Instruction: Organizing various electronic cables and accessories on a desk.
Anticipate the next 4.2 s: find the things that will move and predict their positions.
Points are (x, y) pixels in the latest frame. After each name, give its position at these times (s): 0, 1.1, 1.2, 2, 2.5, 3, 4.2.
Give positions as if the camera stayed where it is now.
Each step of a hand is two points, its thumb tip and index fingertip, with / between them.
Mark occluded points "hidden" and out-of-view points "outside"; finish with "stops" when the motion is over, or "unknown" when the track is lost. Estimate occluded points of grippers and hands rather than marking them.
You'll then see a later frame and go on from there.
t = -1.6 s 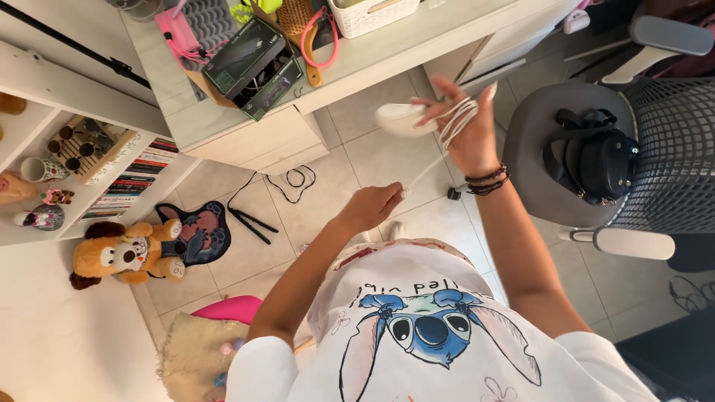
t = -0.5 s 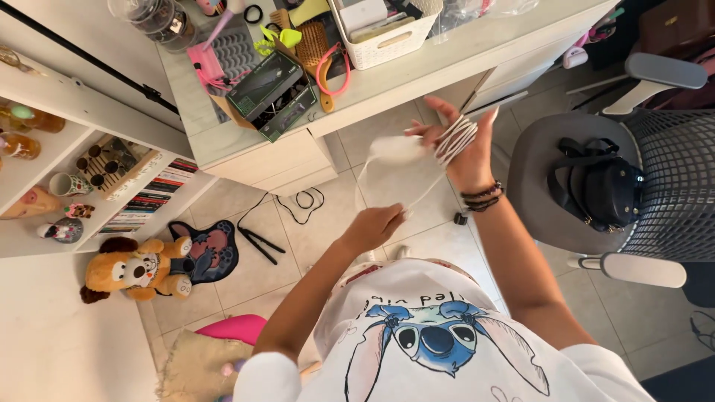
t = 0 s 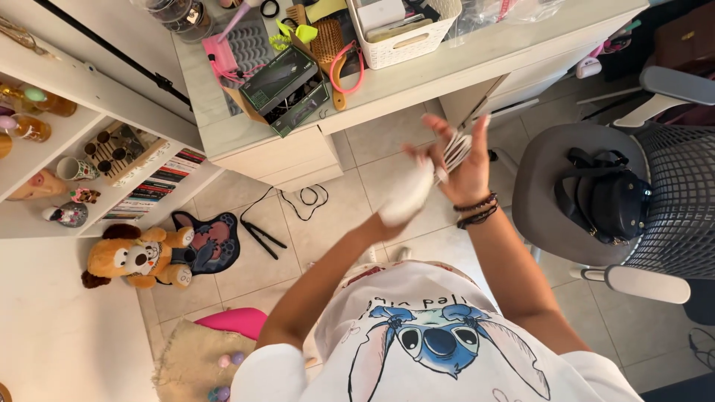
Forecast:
white wired mouse: (407, 192) (395, 286) (400, 293) (389, 245) (363, 147) (344, 97) outside
black and green cardboard box: (285, 92) (285, 92) (285, 92) (285, 92) (285, 92) (285, 92) (263, 12)
left hand: (419, 207)/(418, 203) (383, 199)/(412, 211) (392, 209)/(410, 213) (398, 214)/(400, 222) (413, 202)/(396, 178) (392, 186)/(385, 173) (258, 61)/(236, 11)
right hand: (490, 121)/(420, 138) (404, 217)/(416, 236) (413, 226)/(422, 247) (406, 216)/(403, 226) (400, 164)/(390, 175) (384, 169)/(377, 155) (292, 72)/(278, 49)

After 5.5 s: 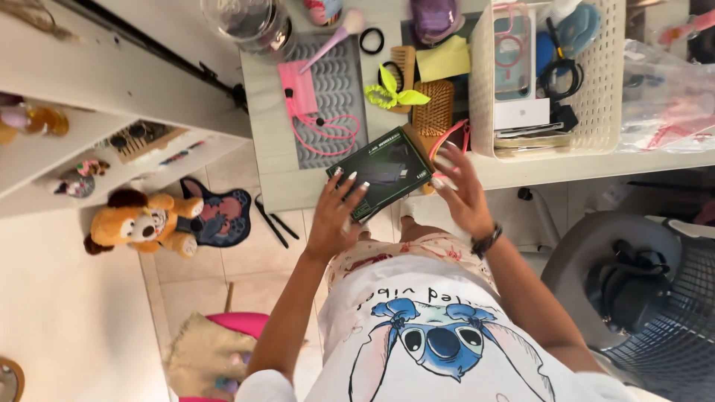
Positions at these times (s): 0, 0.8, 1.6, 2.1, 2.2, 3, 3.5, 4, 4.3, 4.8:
white wired mouse: hidden (365, 191) (365, 191) (365, 191) (365, 191) (365, 191) (365, 191) (365, 191) (365, 191) (381, 184)
black and green cardboard box: (380, 173) (354, 162) (367, 169) (368, 172) (373, 173) (366, 169) (366, 168) (369, 166) (365, 166) (360, 173)
left hand: (356, 208)/(360, 182) (301, 158)/(304, 147) (338, 190)/(328, 171) (354, 193)/(326, 164) (357, 200)/(343, 174) (359, 205)/(357, 179) (351, 203)/(312, 176) (356, 201)/(343, 190) (331, 180)/(327, 160) (360, 191)/(352, 177)
right hand: (438, 185)/(451, 156) (396, 190)/(386, 172) (365, 201)/(353, 184) (412, 168)/(415, 144) (405, 171)/(403, 147) (407, 181)/(403, 158) (418, 173)/(420, 156) (401, 202)/(399, 198) (392, 195)/(388, 188) (403, 148)/(405, 117)

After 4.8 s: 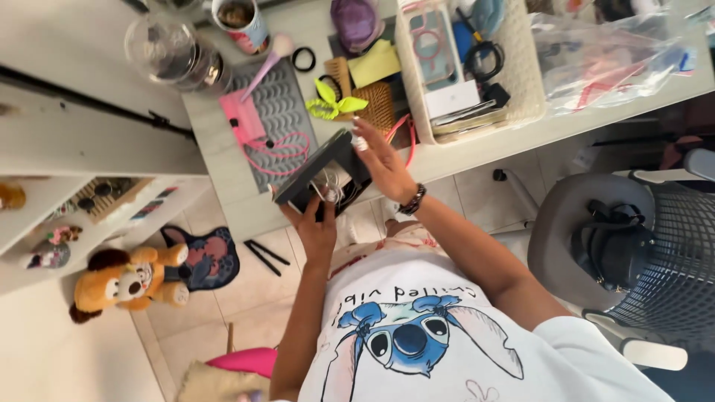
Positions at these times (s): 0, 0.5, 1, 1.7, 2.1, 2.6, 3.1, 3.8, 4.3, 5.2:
black and green cardboard box: (324, 181) (313, 189) (319, 186) (332, 175) (336, 168) (353, 202) stops
clear plastic bag with red print: (603, 61) (603, 61) (603, 61) (603, 61) (603, 61) (603, 61) (650, 93) (627, 101) outside (611, 113)
black flexible phone holder: hidden hidden hidden hidden hidden hidden hidden hidden (547, 191) (424, 206)
left hand: (330, 199)/(320, 186) (320, 203)/(274, 198) (324, 224)/(308, 203) (328, 219)/(325, 204) (344, 208)/(336, 176) (478, 186)/(453, 151) (599, 110)/(601, 85) (605, 97)/(610, 82) (578, 163)/(567, 152) (430, 203)/(421, 205)
right hand: (362, 150)/(359, 120) (346, 172)/(338, 156) (360, 200)/(357, 169) (359, 207)/(345, 188) (510, 147)/(535, 127) (710, 86)/(702, 90) outside outside outside (471, 229)/(470, 231)

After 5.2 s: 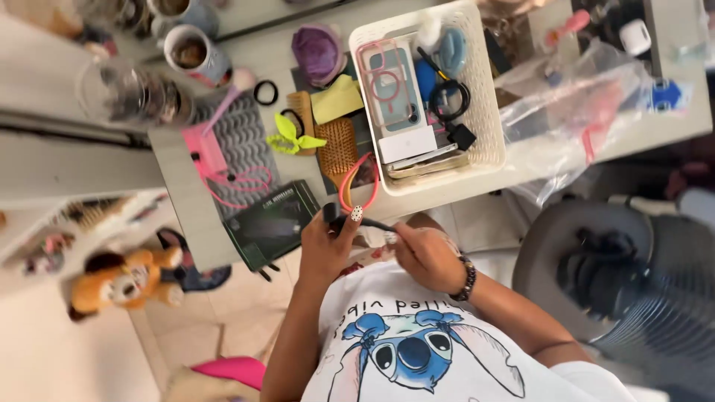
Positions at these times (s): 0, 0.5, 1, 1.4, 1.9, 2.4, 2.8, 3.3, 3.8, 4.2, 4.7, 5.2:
black and green cardboard box: (271, 226) (271, 226) (271, 226) (285, 214) (283, 219) (279, 215) (285, 215) (290, 220) stops
black flexible phone holder: (357, 220) (465, 94) (454, 114) stops
coral pink loop strap: (359, 184) (359, 184) (359, 184) (359, 184) (359, 184) (359, 184) (359, 184) (359, 184) (359, 184) (369, 183) (436, 196) (548, 159)
left hand: (356, 218)/(351, 220) (416, 225)/(430, 214) (384, 224)/(381, 211) (294, 248)/(246, 239) (260, 243)/(230, 230) (218, 211)/(223, 202) (256, 247)/(252, 246) (284, 258)/(270, 245) (315, 249)/(286, 223) (323, 242)/(298, 205) (392, 216)/(402, 190) (476, 156)/(483, 155)
right hand: (396, 245)/(397, 247) (476, 120)/(478, 118) (424, 190)/(413, 181) (345, 214)/(335, 210) (331, 213)/(324, 206) (308, 239)/(303, 232) (327, 210)/(321, 187) (334, 241)/(316, 229) (341, 238)/(333, 217) (377, 214)/(376, 202) (468, 230)/(470, 216) (600, 169)/(597, 165)

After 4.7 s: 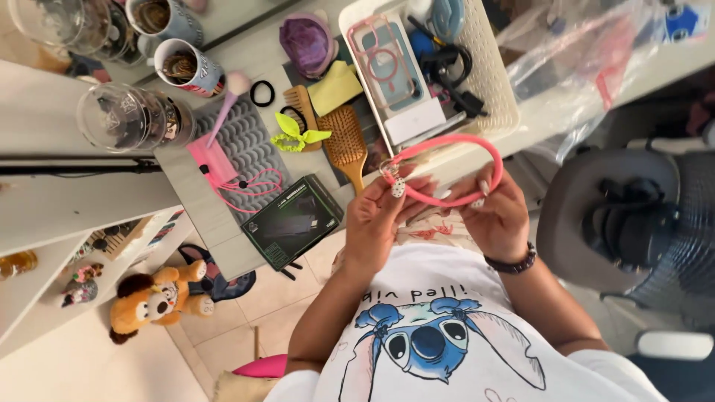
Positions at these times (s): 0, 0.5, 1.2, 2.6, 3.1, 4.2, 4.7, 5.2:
clear plastic bag with red print: (581, 67) (581, 67) (581, 67) (581, 67) (581, 67) (696, 208) outside (669, 386)
coral pink loop strap: (445, 171) (553, 124) (530, 80) (402, 69) (445, 98) stops
white plastic basket of accessories: (427, 73) (427, 73) (427, 73) (427, 73) (403, 90) (443, 104) stops
left hand: (399, 198)/(407, 170) (484, 124)/(491, 122) (512, 152)/(504, 149) (450, 147)/(431, 133) (384, 139)/(371, 132) (633, 204)/(671, 151) (661, 243)/(678, 236) (628, 350)/(629, 348)
right hand: (484, 204)/(484, 188) (626, 117)/(622, 113) (571, 57)/(541, 34) (425, 72)/(434, 52) (494, 119)/(494, 90) (699, 227)/(698, 218) outside outside

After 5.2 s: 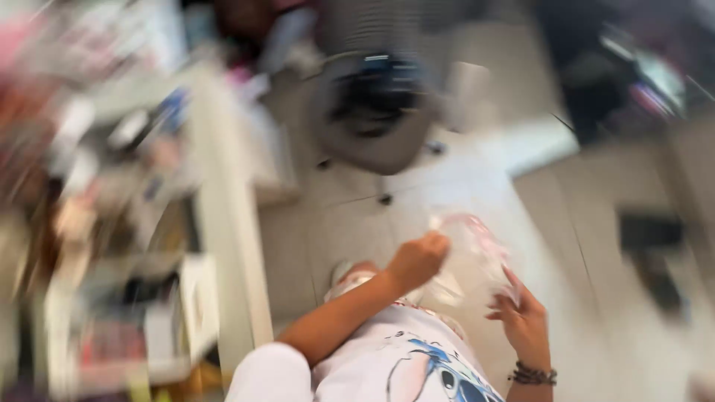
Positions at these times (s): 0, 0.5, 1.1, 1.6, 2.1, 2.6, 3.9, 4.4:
clear plastic bag with red print: (467, 259) (424, 138) (318, 143) (214, 264) (19, 341) stops
black flexible phone holder: (102, 291) (102, 291) (102, 291) (102, 291) (187, 223) (166, 235) (188, 305) (179, 309)
small black mounting nut: hidden hidden hidden (284, 312) (239, 327) (210, 291) hidden hidden
left hand: (436, 251)/(435, 249) (201, 77)/(188, 59) (194, 59)/(179, 47) (270, 322)/(279, 301) (248, 331)/(232, 327) (227, 296)/(198, 293) (203, 300)/(189, 291) (203, 304)/(170, 302)
right hand: (493, 297)/(502, 269) (442, 130)/(456, 123) (349, 85)/(340, 80) (198, 187)/(193, 172) (206, 229)/(207, 212) (171, 221)/(166, 228) (190, 285)/(165, 300) (203, 291)/(174, 294)

